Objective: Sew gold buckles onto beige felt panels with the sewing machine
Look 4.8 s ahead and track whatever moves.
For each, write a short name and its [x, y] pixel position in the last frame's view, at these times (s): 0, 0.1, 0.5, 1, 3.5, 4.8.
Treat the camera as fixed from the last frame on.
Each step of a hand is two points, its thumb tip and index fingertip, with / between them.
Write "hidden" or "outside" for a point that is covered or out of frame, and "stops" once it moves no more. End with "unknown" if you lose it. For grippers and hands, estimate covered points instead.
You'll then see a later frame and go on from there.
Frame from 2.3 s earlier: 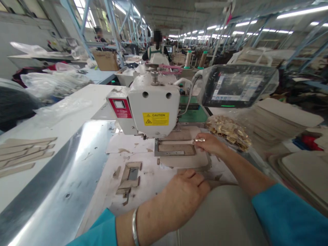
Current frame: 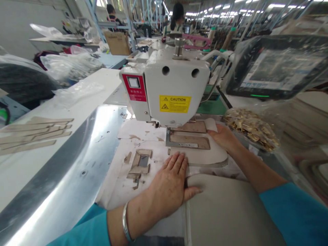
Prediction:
beige felt panel: [199, 150] [198, 150] [199, 150] [198, 147] [207, 152] [207, 152]
gold buckle: hidden hidden hidden hidden [223, 137] [205, 135]
left hand: [201, 190]/[187, 160] [201, 190]/[187, 159] [194, 186]/[187, 159] [197, 189]/[190, 162] unknown
right hand: [208, 131]/[207, 130] [208, 130]/[206, 130] [222, 152]/[213, 141] [223, 175]/[213, 158] [224, 139]/[221, 138] [200, 135]/[205, 141]

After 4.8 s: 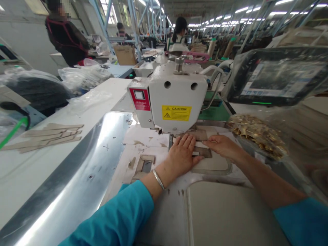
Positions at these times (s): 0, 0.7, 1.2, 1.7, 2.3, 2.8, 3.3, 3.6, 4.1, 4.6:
beige strap: [199, 144] [198, 143] [196, 142] [200, 143] [182, 141] stops
left hand: [203, 156]/[196, 139] [202, 160]/[191, 139] [198, 158]/[185, 140] [201, 156]/[197, 140] [210, 156]/[202, 138] stops
right hand: [203, 142]/[208, 147] [203, 141]/[208, 145] [203, 141]/[208, 144] [208, 142]/[213, 145] [208, 144]/[211, 148] [210, 140]/[214, 138] [209, 142]/[213, 141] stops

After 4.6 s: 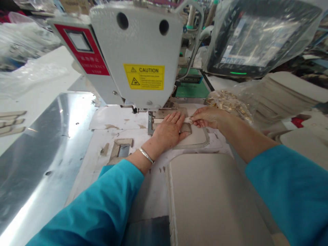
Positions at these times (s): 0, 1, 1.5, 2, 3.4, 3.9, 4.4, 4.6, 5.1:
beige felt panel: [193, 135] [193, 135] [193, 135] [193, 135] [180, 136] [180, 135] [163, 136] [155, 136] [149, 133]
beige strap: [163, 121] [163, 121] [163, 121] [168, 121] [174, 120] [173, 121] [156, 121] [149, 120] [140, 118]
left hand: [189, 133]/[184, 116] [189, 133]/[183, 116] [189, 133]/[186, 119] [189, 133]/[190, 122] [166, 134]/[157, 125] [164, 133]/[155, 125] [148, 133]/[139, 127] [139, 133]/[131, 126] [131, 130]/[124, 122]
right hand: [188, 121]/[194, 117] [190, 119]/[192, 117] [188, 121]/[191, 119] [189, 122]/[193, 122] [199, 128]/[188, 124] [200, 125]/[189, 124] [184, 125]/[173, 125] [176, 126]/[167, 126] [171, 124]/[159, 122]

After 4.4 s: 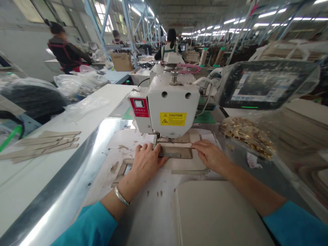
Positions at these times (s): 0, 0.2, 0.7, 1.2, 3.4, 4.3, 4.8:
beige felt panel: [180, 160] [174, 159] [169, 156] [183, 156] [229, 153] [224, 158] [246, 170]
gold buckle: hidden hidden hidden hidden [270, 126] [242, 139] [274, 152]
beige strap: [175, 145] [169, 144] [161, 141] [179, 142] [260, 169] [239, 178] [271, 196]
left hand: [167, 156]/[159, 149] [160, 156]/[153, 148] [153, 152]/[148, 144] [161, 157]/[160, 149] [223, 137]/[232, 149] [230, 172]/[216, 158] [233, 171]/[226, 164]
right hand: [200, 150]/[190, 149] [193, 151]/[184, 150] [188, 149]/[177, 146] [205, 147]/[195, 146] [273, 122]/[280, 121] [278, 148]/[250, 142] [319, 165]/[284, 158]

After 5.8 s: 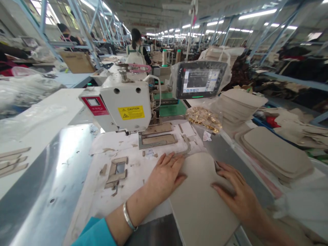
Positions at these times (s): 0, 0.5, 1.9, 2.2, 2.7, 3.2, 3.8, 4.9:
beige felt panel: [202, 197] [201, 180] [165, 145] stops
left hand: [183, 177]/[186, 159] [183, 178]/[186, 176] [159, 173]/[156, 159] [161, 174]/[155, 159] [159, 167]/[158, 157] [160, 168]/[161, 157] [159, 168]/[160, 159] [161, 174]/[159, 159]
right hand: [219, 186]/[218, 178] [228, 190]/[216, 177] [175, 130]/[175, 131] [176, 129]/[175, 131] [188, 153]/[182, 145] [189, 157]/[183, 147] [189, 155]/[182, 149] [190, 152]/[184, 150]

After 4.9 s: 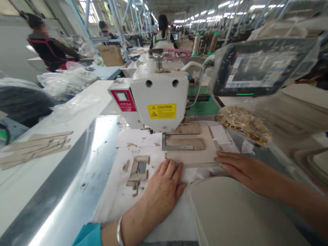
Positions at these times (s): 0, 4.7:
beige felt panel: [192, 150] [206, 156]
left hand: [183, 184]/[182, 165] [61, 132]/[65, 136]
right hand: [223, 166]/[213, 160] [211, 142]/[210, 141]

